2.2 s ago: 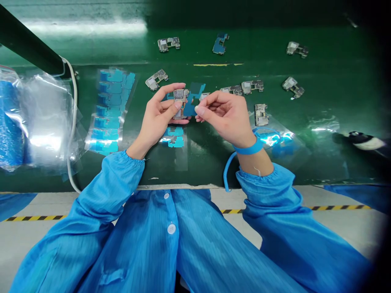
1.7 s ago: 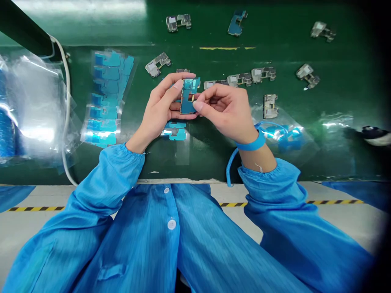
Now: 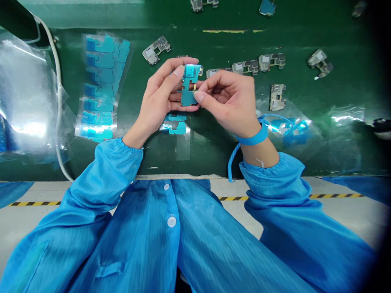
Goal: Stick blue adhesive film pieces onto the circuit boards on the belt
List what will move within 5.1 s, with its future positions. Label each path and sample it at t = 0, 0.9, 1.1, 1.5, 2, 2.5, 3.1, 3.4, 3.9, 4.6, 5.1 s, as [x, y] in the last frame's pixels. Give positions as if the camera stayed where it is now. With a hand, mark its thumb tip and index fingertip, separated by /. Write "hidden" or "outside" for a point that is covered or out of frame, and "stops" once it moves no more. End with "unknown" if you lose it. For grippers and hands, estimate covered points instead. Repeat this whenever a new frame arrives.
metal-shielded circuit board: hidden [193, 80] [198, 77] hidden hidden outside outside stops
metal-shielded circuit board: [205, 3] [205, 3] [205, 3] [205, 3] [205, 3] [205, 3] outside [121, 34] [169, 67] [168, 63] [174, 68]
blue adhesive film piece: hidden hidden hidden hidden hidden hidden [170, 129] [170, 129] [167, 125] [201, 63] [205, 62]
left hand: [189, 67]/[196, 65] [182, 64]/[196, 64] [191, 75]/[196, 65] [198, 90]/[190, 51] [199, 80]/[192, 63] [173, 52]/[169, 43] [176, 62]/[178, 58] [156, 45]/[168, 19] [182, 67]/[182, 72] [194, 72]/[184, 46] [182, 64]/[179, 46]
right hand: [193, 95]/[201, 97] [190, 95]/[203, 97] [191, 96]/[201, 98] [216, 70]/[211, 80] [190, 93]/[199, 102] [193, 20]/[201, 37] outside [172, 76]/[178, 75] [179, 125]/[169, 119] [186, 89]/[197, 85] [204, 76]/[209, 86]

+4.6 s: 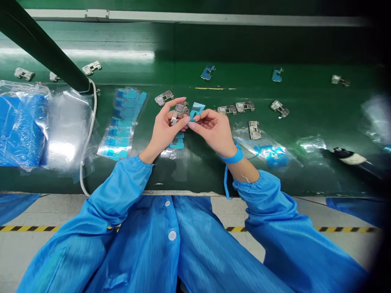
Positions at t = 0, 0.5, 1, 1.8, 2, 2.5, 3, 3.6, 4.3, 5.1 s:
metal-shielded circuit board: [178, 117] [180, 118] [183, 121] [188, 127] [188, 128] [188, 128] [188, 128] [189, 128] [190, 127] [190, 125]
blue adhesive film piece: [196, 112] [199, 112] [189, 123] [188, 127] [188, 128] [188, 129] [188, 128] [188, 128] [190, 127] [191, 126]
left hand: [192, 117]/[185, 100] [184, 111]/[182, 99] unknown
right hand: [187, 125]/[195, 122] [199, 118]/[202, 123] [190, 130]/[194, 131] [190, 133]/[195, 132] stops

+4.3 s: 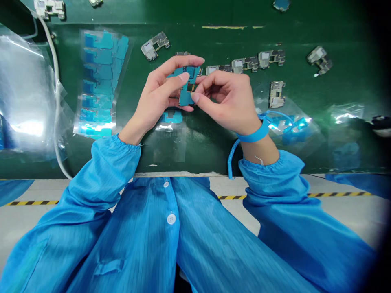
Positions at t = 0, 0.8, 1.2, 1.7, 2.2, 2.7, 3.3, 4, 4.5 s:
metal-shielded circuit board: [189, 85] [194, 80] [197, 57] [210, 51] [199, 58] [187, 61] hidden hidden hidden
blue adhesive film piece: [189, 85] [196, 78] [196, 57] [208, 52] [197, 59] [186, 62] hidden hidden hidden
metal-shielded circuit board: [96, 2] [96, 2] [96, 2] [96, 2] [96, 2] [96, 2] [96, 2] outside [96, 34]
left hand: [196, 73]/[202, 64] [198, 84]/[196, 58] [198, 84]/[187, 38] [199, 80]/[192, 49] [196, 73]/[195, 72] [193, 67]/[192, 73] [138, 42]/[138, 36] [135, 51]/[136, 44] [160, 54]/[150, 30]
right hand: [185, 100]/[198, 100] [188, 97]/[198, 101] [213, 70]/[206, 77] [197, 85]/[200, 96] [187, 93]/[194, 105] [183, 95]/[193, 107] [165, 55]/[166, 42] [155, 13]/outside [165, 59]/[163, 47]

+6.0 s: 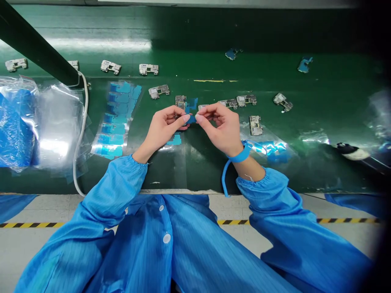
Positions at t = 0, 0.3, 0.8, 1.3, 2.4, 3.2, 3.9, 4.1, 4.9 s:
metal-shielded circuit board: [181, 122] [185, 122] [188, 123] [187, 126] [187, 127] [187, 126] [188, 126] [189, 125] [191, 124]
blue adhesive film piece: [191, 112] [195, 111] [189, 120] stops
left hand: [196, 116]/[186, 120] [195, 116]/[189, 116] [187, 107]/[194, 108] [185, 108]/[195, 109] [189, 111]/[196, 110] [188, 113]/[196, 110] [190, 116]/[196, 110] [190, 125]/[196, 109] [190, 132]/[196, 105]
right hand: [194, 119]/[197, 118] [198, 118]/[202, 123] [191, 131]/[195, 130] [190, 130]/[196, 131] [190, 131]/[197, 132] [188, 132]/[197, 131] [190, 132]/[197, 132] [189, 132]/[198, 131] [193, 130]/[199, 130]

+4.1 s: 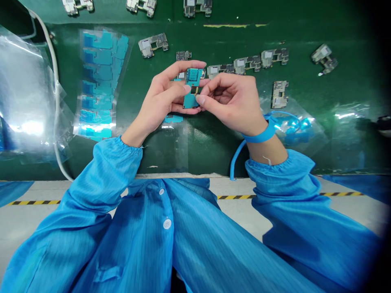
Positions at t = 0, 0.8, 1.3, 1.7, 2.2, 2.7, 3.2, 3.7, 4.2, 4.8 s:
metal-shielded circuit board: [193, 88] [195, 85] [194, 84] [194, 84] [194, 75] [193, 84] [190, 88] [196, 25] outside outside
blue adhesive film piece: [192, 88] [193, 86] [192, 84] [192, 84] [191, 77] [190, 86] [187, 90] [193, 31] [212, 2] outside
metal-shielded circuit board: [141, 6] [141, 6] [141, 6] [141, 6] [141, 6] [141, 6] [141, 6] [141, 6] outside [137, 52]
left hand: [194, 92]/[203, 67] [194, 102]/[203, 60] [189, 98]/[201, 60] [193, 98]/[201, 58] [201, 96]/[199, 47] [203, 80]/[200, 63] [202, 81]/[202, 73] [181, 54]/[181, 42] [156, 42]/[167, 50] [140, 32]/[146, 24]
right hand: [192, 102]/[204, 102] [198, 97]/[206, 100] [196, 94]/[205, 98] [197, 94]/[203, 99] [214, 79]/[207, 91] [197, 96]/[201, 105] [192, 97]/[201, 106] [194, 39]/[207, 54] [182, 16]/outside [164, 104]/[167, 86]

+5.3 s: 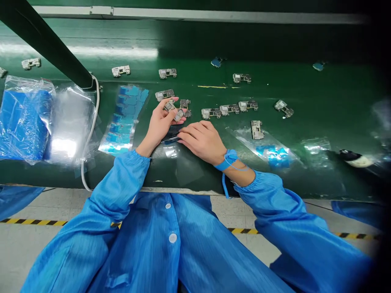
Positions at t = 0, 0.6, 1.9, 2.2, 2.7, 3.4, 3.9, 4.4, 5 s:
metal-shielded circuit board: [173, 110] [181, 109] [192, 122] [194, 124] stops
blue adhesive film piece: [172, 140] [180, 136] [192, 121] stops
left hand: [182, 108]/[178, 99] [187, 112]/[180, 103] [187, 110]/[194, 111] [189, 108]/[197, 110] [189, 109]/[197, 110] [191, 108]/[197, 110] [189, 110]/[197, 110] stops
right hand: [179, 139]/[175, 138] [187, 140]/[193, 137] [198, 128]/[198, 129] [195, 129]/[197, 132] stops

